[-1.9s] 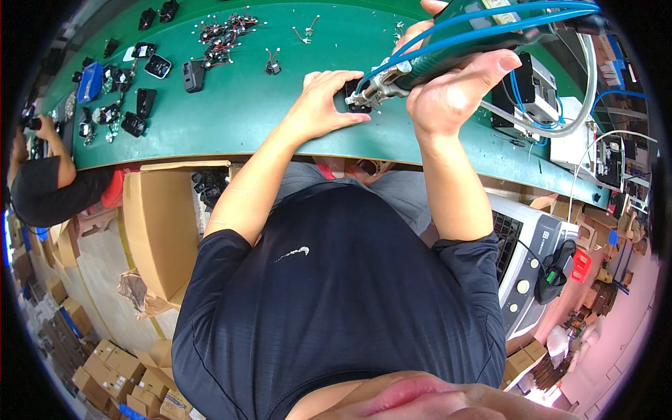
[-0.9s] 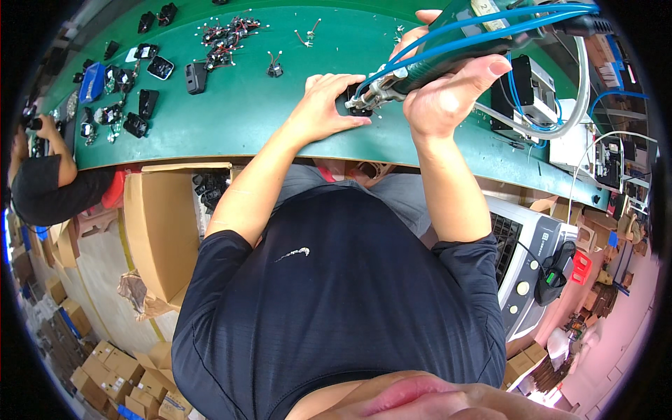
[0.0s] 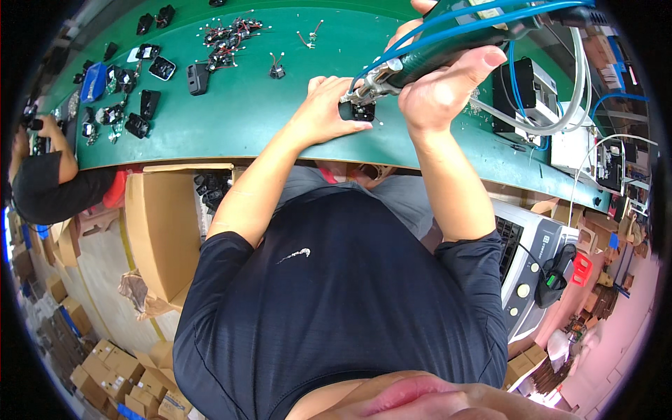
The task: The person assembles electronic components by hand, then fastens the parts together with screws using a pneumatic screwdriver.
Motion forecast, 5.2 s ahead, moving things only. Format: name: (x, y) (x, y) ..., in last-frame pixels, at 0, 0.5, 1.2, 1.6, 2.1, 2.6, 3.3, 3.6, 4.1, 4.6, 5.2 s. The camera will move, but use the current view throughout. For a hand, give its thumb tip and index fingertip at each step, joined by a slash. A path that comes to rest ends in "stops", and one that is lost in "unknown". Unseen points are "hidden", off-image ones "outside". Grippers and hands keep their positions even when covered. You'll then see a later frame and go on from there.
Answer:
green pneumatic screwdriver: (449, 44) (442, 48) (508, 62) (538, 54) outside outside outside outside outside outside (516, 9)
black plastic housing: (359, 108) (357, 110) outside outside stops
black plastic housing: (197, 79) (197, 79) (197, 79) (197, 81) (196, 83) (219, 127) (322, 122) (317, 131) (339, 129) (336, 127) (343, 131)
small wired component: (278, 72) (278, 72) (278, 72) (278, 72) (280, 73) (321, 95) (363, 142) (359, 141) (346, 135) (341, 136) (341, 139)
left hand: (367, 129)/(362, 82) (367, 130)/(362, 84) (327, 4)/outside (231, 12)/outside (210, 81)/(182, 68) (196, 126)/(210, 106) (336, 144)/(322, 98) (334, 155)/(312, 102) (347, 148)/(338, 103) (344, 142)/(335, 100) (344, 149)/(345, 108)
right hand: (507, 62)/outside (495, 73)/(420, 23) (516, 72)/(521, 37) (496, 97)/(553, 90) (269, 81)/(280, 61) (308, 106)/(312, 89) (369, 147)/(370, 138) (369, 144)/(363, 140) (350, 140)/(351, 133) stops

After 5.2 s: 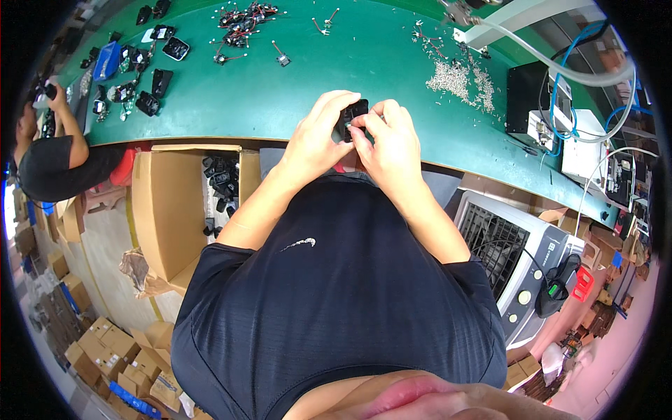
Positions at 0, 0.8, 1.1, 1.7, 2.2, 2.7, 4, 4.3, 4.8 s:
green pneumatic screwdriver: (532, 6) (534, 44) (509, 45) (487, 51) (478, 52) (509, 49) (567, 46) (511, 59) (551, 3)
black plastic housing: (353, 118) (370, 78) (373, 86) (373, 93) (372, 94) (373, 94) (368, 53) outside outside
small wired component: (351, 126) (368, 86) (374, 94) hidden hidden hidden hidden hidden hidden
left hand: (353, 137)/(357, 95) (375, 106)/(364, 57) (380, 113)/(375, 64) (380, 120)/(379, 69) (381, 122)/(380, 72) (380, 120)/(380, 75) (372, 72)/(373, 30) outside (178, 58)/(165, 44)
right hand: (356, 131)/(359, 124) (572, 34)/(565, 16) (616, 73)/outside (560, 85)/(495, 0) (533, 76)/(489, 6) (605, 104)/outside unknown

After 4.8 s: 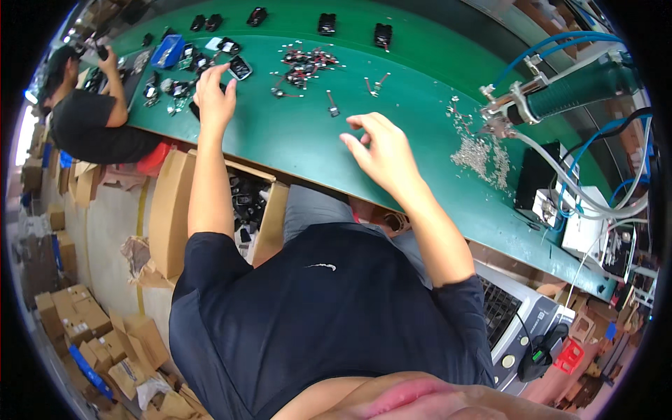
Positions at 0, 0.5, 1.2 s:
black plastic housing: (239, 67) (237, 67) (362, 152)
small wired component: (334, 110) (361, 140) (388, 185)
left hand: (237, 78)/(229, 61) (249, 76)/(229, 53) (368, 177)/(365, 126)
right hand: (347, 136)/(358, 120) (355, 147)/(359, 135) (388, 197)/(392, 185)

